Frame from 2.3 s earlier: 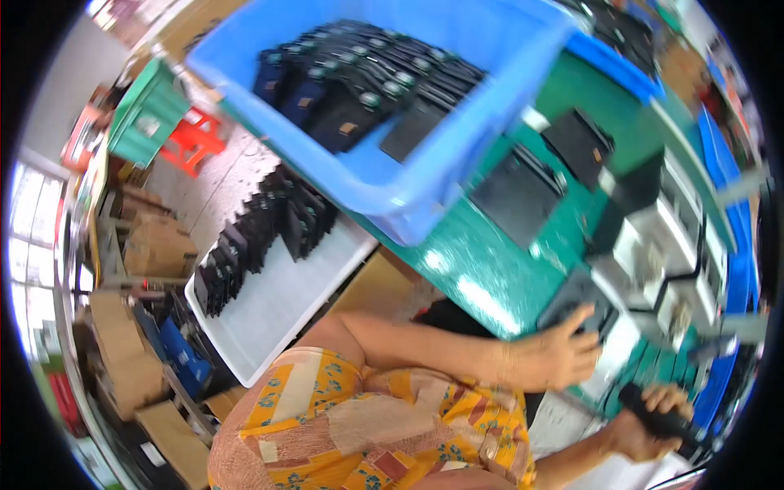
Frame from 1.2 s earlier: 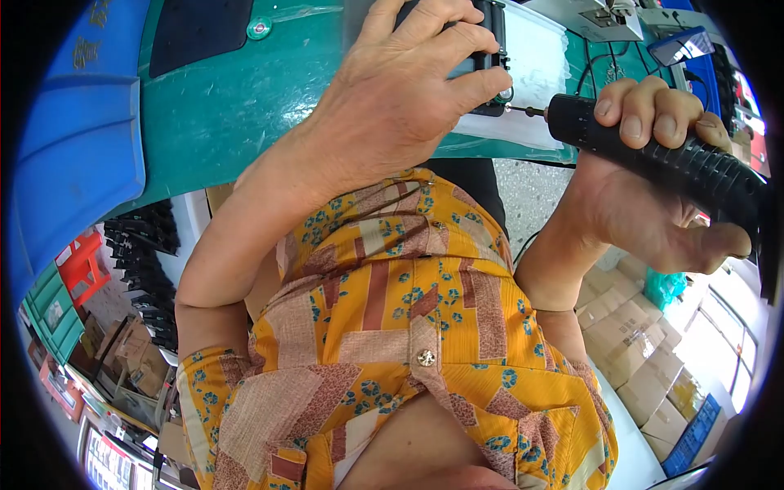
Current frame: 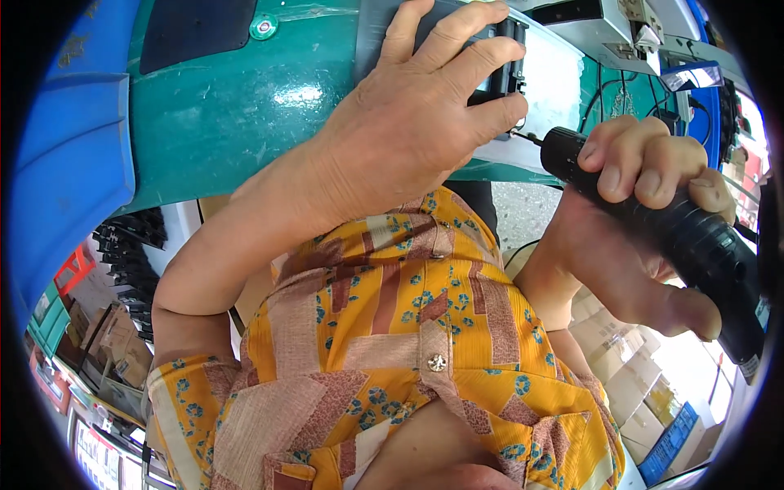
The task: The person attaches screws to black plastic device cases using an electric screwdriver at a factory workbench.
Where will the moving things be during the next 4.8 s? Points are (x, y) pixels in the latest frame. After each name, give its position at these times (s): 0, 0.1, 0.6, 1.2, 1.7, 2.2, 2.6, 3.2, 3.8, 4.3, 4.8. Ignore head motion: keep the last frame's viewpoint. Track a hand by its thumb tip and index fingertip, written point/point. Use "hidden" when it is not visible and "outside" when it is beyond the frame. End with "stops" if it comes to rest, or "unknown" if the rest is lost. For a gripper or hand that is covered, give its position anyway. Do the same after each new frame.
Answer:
black electric screwdriver: (662, 220) (665, 219) (699, 259) (665, 196) (656, 198) (667, 196) (664, 356) (621, 388) (691, 332) (738, 157) (740, 142)
left hand: (486, 135)/(510, 102) (485, 133)/(507, 102) (464, 118)/(521, 82) (395, 114)/(424, 11) (428, 110)/(444, 104) (441, 103)/(447, 100) (424, 121)/(434, 115) (436, 118)/(445, 108) (422, 117)/(432, 110) (419, 118)/(433, 106) (417, 121)/(431, 105)
right hand: (671, 413)/(707, 219) (676, 410)/(705, 193) (678, 327)/(708, 189) (682, 255)/(682, 147) (682, 290)/(686, 175) (687, 296)/(693, 178) (683, 419)/(691, 389) (671, 447)/(650, 445) (689, 404)/(689, 350) unknown

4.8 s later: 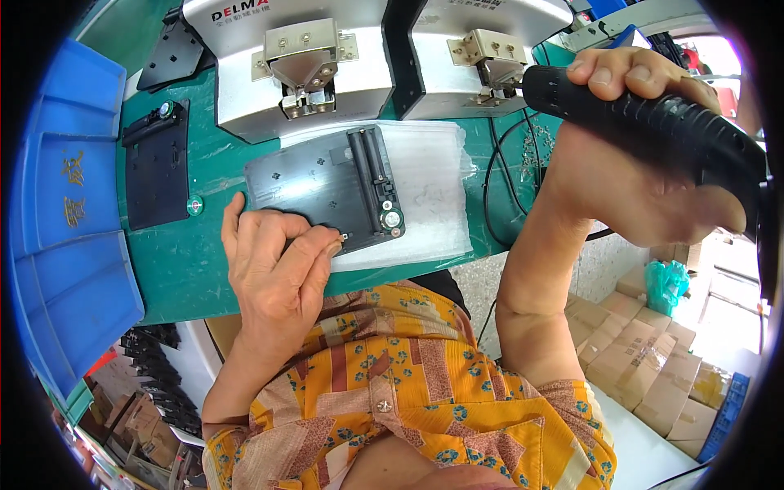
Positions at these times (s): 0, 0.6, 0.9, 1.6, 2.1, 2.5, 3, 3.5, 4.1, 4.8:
black electric screwdriver: (649, 125) (644, 73) (635, 130) (511, 248) (454, 249) (424, 259) (390, 282) (413, 358) (529, 233) (679, 128)
left hand: (323, 248)/(325, 236) (327, 246)/(328, 236) (325, 246)/(326, 239) (335, 233)/(334, 231) (342, 237)/(340, 233) (340, 241)/(339, 234) (340, 242)/(336, 235) (333, 252)/(328, 244) (334, 238)/(324, 234) (332, 242)/(328, 237)
right hand: (723, 277)/(707, 109) (723, 301)/(698, 80) (735, 290)/(698, 116) (646, 378)/(545, 234) (615, 401)/(458, 273) (586, 425)/(406, 274) (548, 453)/(343, 285) (330, 400)/(343, 267) (469, 297)/(455, 201) (713, 190)/(678, 70)

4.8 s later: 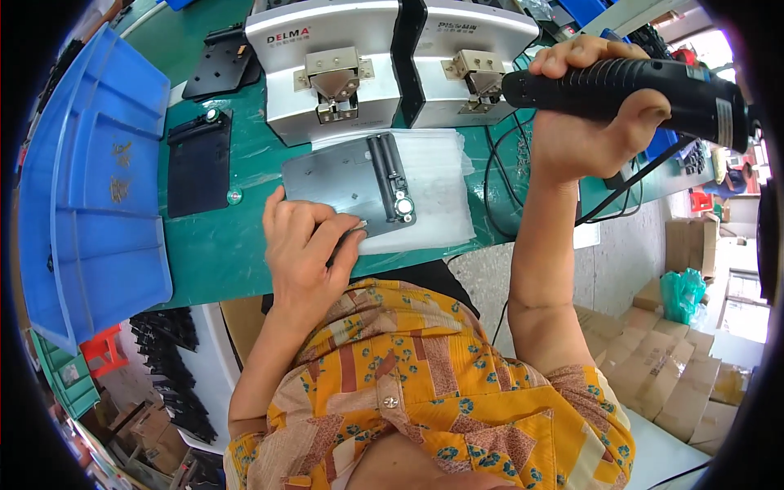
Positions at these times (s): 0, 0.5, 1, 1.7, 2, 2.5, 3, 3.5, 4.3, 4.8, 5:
black electric screwdriver: (625, 92) (615, 85) (604, 59) (570, 152) (495, 189) (406, 208) (410, 200) (397, 210) (357, 223) (396, 281) (414, 245)
left hand: (352, 232)/(349, 225) (352, 235)/(350, 224) (352, 232)/(351, 220) (356, 231)/(354, 215) (338, 252)/(334, 240) (336, 251)/(333, 243) (337, 252)/(334, 244) (335, 253)/(332, 245) (347, 269)/(340, 250) (338, 262)/(332, 252) (336, 254)/(332, 254)
right hand: (667, 133)/(616, 45) (674, 141)/(608, 43) (645, 124)/(605, 30) (694, 222)/(605, 99) (646, 296)/(529, 144) (594, 339)/(370, 190) (577, 297)/(387, 167) (559, 310)/(358, 169) (423, 397)/(301, 181) (330, 354)/(340, 224) (351, 333)/(363, 211)

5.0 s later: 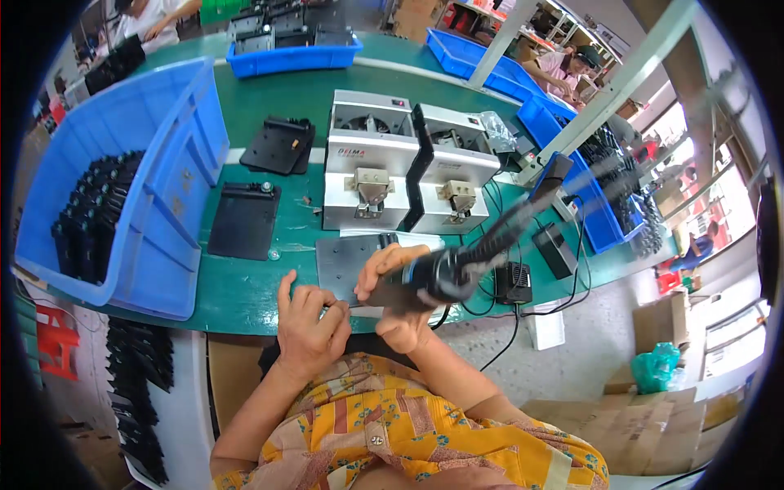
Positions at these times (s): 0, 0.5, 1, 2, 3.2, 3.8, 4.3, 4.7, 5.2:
black electric screwdriver: (419, 282) (480, 246) (463, 250) (466, 254) (501, 245) (492, 242) (489, 238) (487, 239) (495, 239)
black plastic device case: (353, 265) (365, 265) (363, 263) (365, 271) (298, 316) (162, 418) (157, 399) (158, 400) (152, 374)
left hand: (344, 313)/(341, 311) (357, 301)/(353, 274) (364, 295)/(369, 278) (353, 312)/(358, 234) (314, 348)/(251, 290) (177, 415)/(159, 407) (173, 398)/(147, 393) (179, 401)/(148, 395) (169, 373)/(146, 361)
right hand: (378, 330)/(387, 266) (435, 261)/(459, 238) (429, 268)/(447, 245) (419, 272)/(451, 241) (502, 235)/(494, 217) (496, 226)/(486, 215) (496, 221)/(486, 211) (497, 212)/(487, 208) (499, 220)/(491, 215)

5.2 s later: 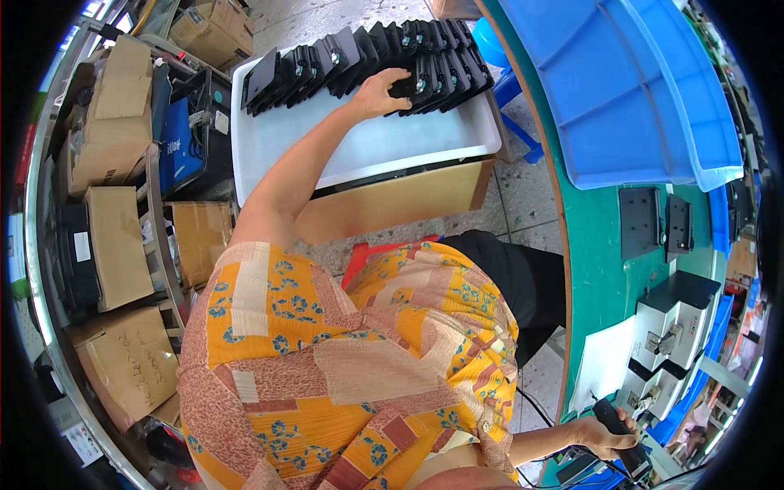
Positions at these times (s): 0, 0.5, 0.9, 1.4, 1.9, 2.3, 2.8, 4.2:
black electric screwdriver: (621, 436) (619, 437) (608, 446) (613, 440) stops
black plastic device case: (410, 88) (408, 81) (426, 81) (426, 81) (426, 81) hidden hidden hidden
left hand: (408, 106)/(407, 73) (395, 115)/(386, 80) (393, 98)/(385, 77) (689, 38)/(688, 35) (639, 117)/(650, 122) (628, 116)/(647, 123) (627, 117)/(637, 119) (623, 128)/(631, 127)
right hand: (638, 438)/(635, 428) (632, 436)/(634, 426) (607, 458)/(620, 433) (622, 456)/(627, 437) (617, 456)/(620, 437) (612, 449)/(618, 435) (619, 440)/(616, 432) (619, 439)/(618, 431)

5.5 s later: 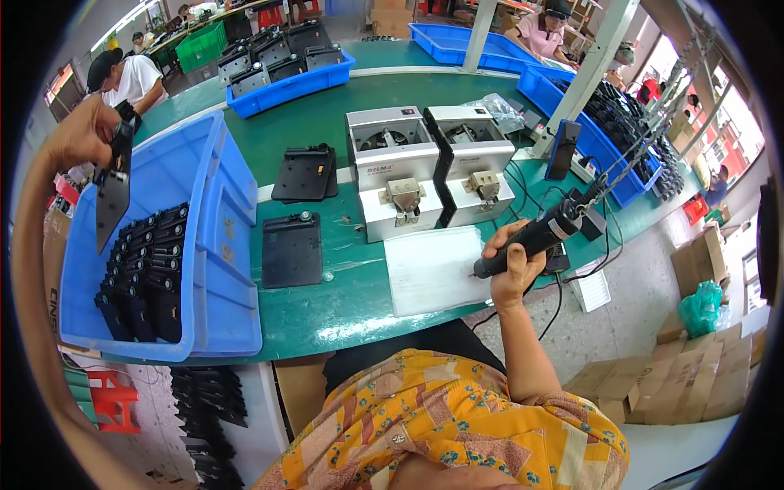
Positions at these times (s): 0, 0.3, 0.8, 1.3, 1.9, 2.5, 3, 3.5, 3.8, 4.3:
black electric screwdriver: (532, 239) (530, 238) (503, 233) (502, 236) (494, 236) (500, 234) (497, 231) (524, 241) (531, 246) (533, 251)
black plastic device case: (115, 184) (214, 164) (388, 280) (395, 290) (406, 291) (412, 290) (419, 278) (410, 283) (415, 278) (417, 273)
left hand: (105, 161)/(105, 151) (211, 117)/(218, 96) (398, 259)/(407, 248) (407, 273)/(415, 265) (421, 273)/(423, 266) (411, 267)/(421, 259) (408, 309)/(409, 298) (359, 290)/(359, 282) (393, 331)/(394, 313) (414, 338)/(415, 324)
right hand: (511, 246)/(513, 228) (505, 242)/(507, 227) (471, 251)/(489, 223) (468, 260)/(486, 236) (466, 261)/(487, 218) (469, 256)/(491, 226) (463, 253)/(488, 223) (492, 252)/(501, 231) (507, 257)/(509, 233) (510, 267)/(514, 239)

